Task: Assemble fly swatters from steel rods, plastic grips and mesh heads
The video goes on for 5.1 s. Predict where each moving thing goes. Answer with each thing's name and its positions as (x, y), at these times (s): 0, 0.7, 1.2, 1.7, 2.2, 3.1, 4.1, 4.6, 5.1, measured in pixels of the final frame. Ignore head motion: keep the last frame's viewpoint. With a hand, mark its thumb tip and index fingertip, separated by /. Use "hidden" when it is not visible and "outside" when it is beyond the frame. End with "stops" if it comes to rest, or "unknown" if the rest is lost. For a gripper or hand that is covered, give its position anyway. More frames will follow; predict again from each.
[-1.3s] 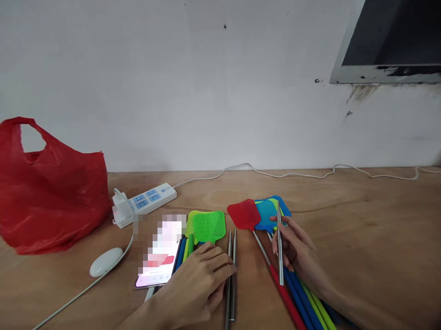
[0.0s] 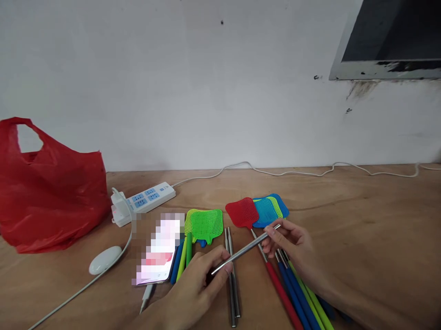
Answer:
steel rod: (246, 248) (243, 259) (248, 264) (247, 264) (253, 268) (239, 268) stops
steel rod: (260, 247) (260, 247) (260, 247) (260, 247) (260, 247) (258, 247) (261, 227) (272, 231) (279, 236)
red mesh head: (242, 212) (242, 212) (242, 212) (242, 212) (242, 212) (241, 212) (242, 193) (263, 184) (274, 189)
red plastic grip: (284, 297) (284, 297) (284, 297) (284, 297) (284, 297) (281, 295) (291, 282) (285, 280) (284, 288)
left hand: (235, 265)/(226, 280) (215, 272)/(210, 285) (221, 277)/(215, 291) (227, 278)/(220, 297) (235, 285)/(227, 300) (219, 268)/(231, 266) (217, 289)/(245, 269) (217, 284)/(247, 276) (219, 281)/(244, 270)
right hand: (266, 228)/(265, 236) (277, 244)/(274, 251) (277, 258)/(271, 268) (269, 249)/(270, 261) (273, 254)/(280, 267) (257, 239)/(260, 242) (262, 233)/(271, 247) (268, 220)/(266, 219) (277, 215)/(274, 225)

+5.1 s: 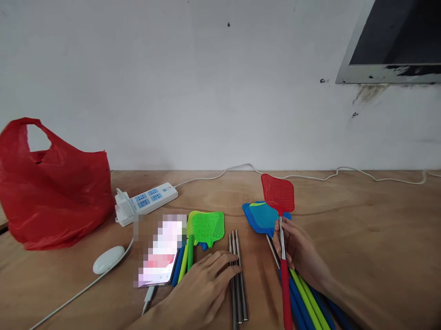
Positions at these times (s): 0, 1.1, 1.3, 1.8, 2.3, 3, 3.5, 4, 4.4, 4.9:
steel rod: (283, 243) (252, 256) (249, 256) (251, 267) (253, 268) (274, 242) (271, 260) (273, 270) (299, 273) (305, 276)
red mesh head: (278, 194) (299, 225) (296, 228) (303, 239) (311, 241) (329, 213) (314, 208) (303, 205) (278, 199) (254, 210)
red plastic grip: (286, 295) (224, 278) (221, 277) (226, 282) (226, 282) (227, 266) (199, 247) (196, 249) (198, 263) (205, 265)
left hand: (221, 285)/(246, 275) (236, 276)/(233, 282) (235, 275)/(230, 283) (236, 283)/(232, 293) (236, 287)/(235, 288) (227, 272)/(226, 287) (201, 244)/(203, 225) (197, 240)/(194, 217) (196, 239)/(200, 224) (208, 245)/(214, 239)
right hand: (280, 221)/(277, 231) (283, 233)/(264, 240) (276, 236)/(267, 242) (262, 253)/(254, 258) (259, 262)/(265, 256) (289, 226)/(286, 233) (279, 230)/(277, 244) (277, 232)/(276, 251) (279, 228)/(288, 256) (277, 234)/(276, 256)

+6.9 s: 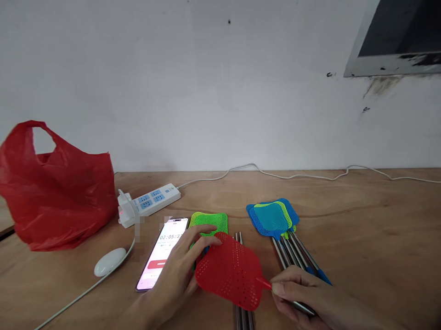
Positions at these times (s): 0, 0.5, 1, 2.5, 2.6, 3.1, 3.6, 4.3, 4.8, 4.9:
steel rod: (305, 309) (304, 307) (303, 303) (311, 279) stops
red mesh head: (229, 270) (232, 262) (230, 260) (246, 238) (243, 239) (219, 230) stops
left hand: (205, 259)/(220, 246) (220, 246)/(212, 267) (221, 240)/(212, 264) (218, 245)/(224, 235) (226, 259)/(233, 250) (211, 234)/(214, 234) (210, 247)/(215, 237) (223, 286)/(243, 288) (231, 299)/(248, 276) (232, 301)/(248, 273)
right hand: (268, 282)/(283, 302) (265, 281)/(285, 315) (260, 281)/(289, 310) (281, 236)/(267, 244) (279, 240)/(263, 247) (281, 237)/(274, 256) (281, 236)/(283, 266) (282, 235)/(286, 264) (279, 235)/(277, 262) (279, 234)/(277, 262)

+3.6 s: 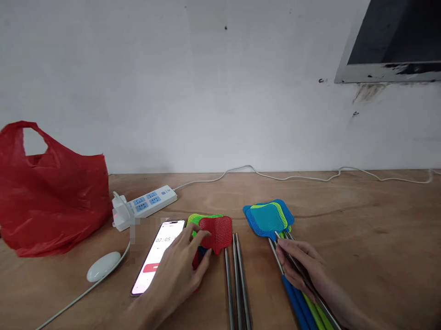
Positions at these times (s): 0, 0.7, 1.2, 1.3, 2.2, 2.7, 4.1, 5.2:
steel rod: (308, 280) (308, 279) (306, 281) (306, 281) (262, 256) (250, 266) (246, 279) (249, 287)
left hand: (207, 249)/(212, 238) (220, 287)/(240, 288) (228, 300)/(245, 276) (230, 302)/(245, 273) (229, 277)/(239, 287) (226, 284)/(226, 293) (224, 286)/(224, 298) (215, 301)/(208, 315)
right hand: (277, 236)/(279, 265) (278, 235)/(282, 263) (275, 235)/(273, 262) (275, 234)/(273, 262) (282, 231)/(273, 239) (269, 255)/(264, 256) (264, 275)/(265, 300) (283, 274)/(286, 290)

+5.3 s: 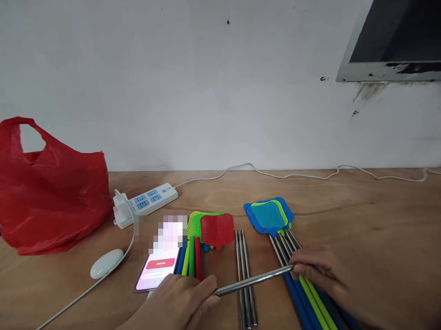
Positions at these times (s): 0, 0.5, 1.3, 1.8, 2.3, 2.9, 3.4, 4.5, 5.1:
steel rod: (254, 280) (254, 278) (254, 286) (258, 259) (256, 277) stops
blue mesh head on steel rod: (267, 216) (267, 216) (267, 216) (267, 216) (267, 216) (266, 216) (270, 208) (303, 213) (309, 223)
blue plastic grip: hidden hidden hidden hidden (302, 301) (302, 298) (303, 294) (233, 272) (229, 272)
left hand: (214, 293)/(207, 307) (224, 294)/(217, 302) (231, 300)/(222, 308) (244, 284)/(241, 295) (228, 285)/(244, 279) (229, 282)/(242, 263) (229, 283)/(243, 263) (236, 277)/(228, 295) (231, 276)/(228, 289)
right hand: (291, 265)/(299, 286) (290, 270)/(291, 286) (279, 270)/(286, 291) (273, 234)/(269, 245) (257, 240)/(256, 230) (274, 245)/(284, 251) (276, 233)/(286, 245) (276, 229)/(272, 233) (274, 238)/(268, 239)

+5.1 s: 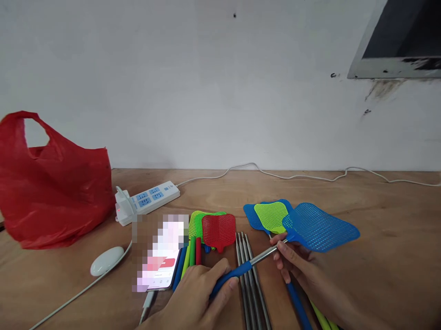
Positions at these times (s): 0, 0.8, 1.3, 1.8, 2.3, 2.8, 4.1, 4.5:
blue mesh head on steel rod: (318, 227) (309, 233) (324, 213) (328, 246) (327, 239) (329, 240) (297, 199) (299, 200)
blue plastic grip: (231, 276) (228, 287) (215, 284) (233, 290) (212, 288) (203, 282) (214, 253) (206, 259)
left hand: (232, 280)/(229, 293) (245, 279)/(240, 293) (229, 277)/(223, 293) (250, 288)/(245, 299) (232, 287)/(222, 305) (213, 279)/(209, 293) (220, 244)/(222, 235) (209, 238)/(205, 234)
right hand: (279, 242)/(272, 242) (270, 250)/(266, 252) (294, 226)/(291, 229) (273, 257)/(268, 260) (278, 248)/(276, 252) (298, 235)/(287, 248) (274, 226)/(272, 242) (279, 232)/(281, 255)

